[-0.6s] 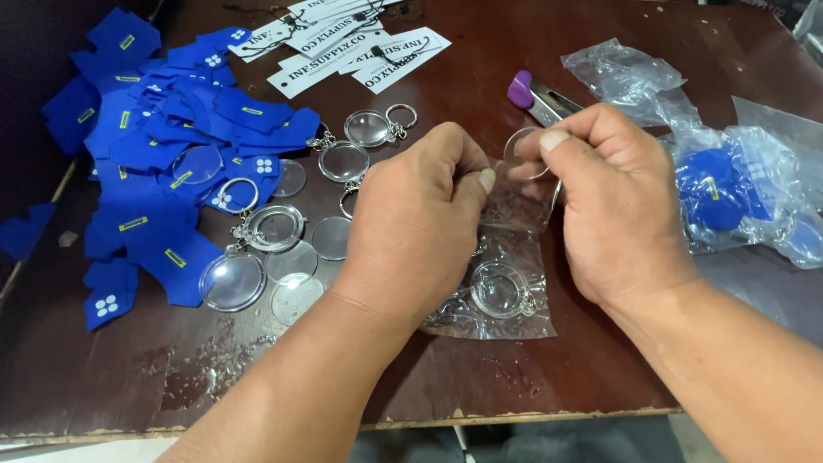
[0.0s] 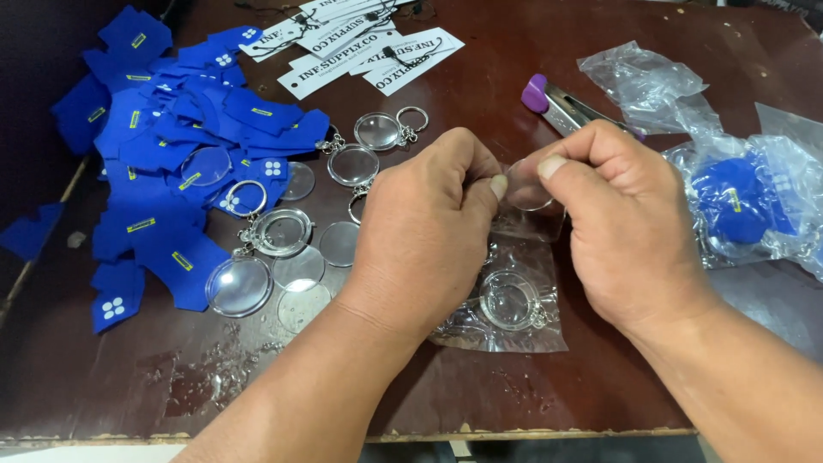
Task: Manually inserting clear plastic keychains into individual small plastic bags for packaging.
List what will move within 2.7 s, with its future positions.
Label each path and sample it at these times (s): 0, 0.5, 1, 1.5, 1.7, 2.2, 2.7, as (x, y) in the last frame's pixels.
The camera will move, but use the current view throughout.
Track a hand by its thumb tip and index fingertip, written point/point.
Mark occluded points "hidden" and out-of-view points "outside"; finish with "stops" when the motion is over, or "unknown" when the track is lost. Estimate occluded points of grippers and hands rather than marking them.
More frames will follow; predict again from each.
clear round plastic disc: (530, 184) (548, 155) (561, 148) (552, 155) (556, 153) (548, 151) (535, 182)
right hand: (547, 170)/(523, 177) (567, 144)/(556, 156) (586, 143)/(570, 153) (573, 146)/(562, 157) (577, 141)/(564, 154) (568, 137)/(560, 151) (553, 168)/(532, 176)

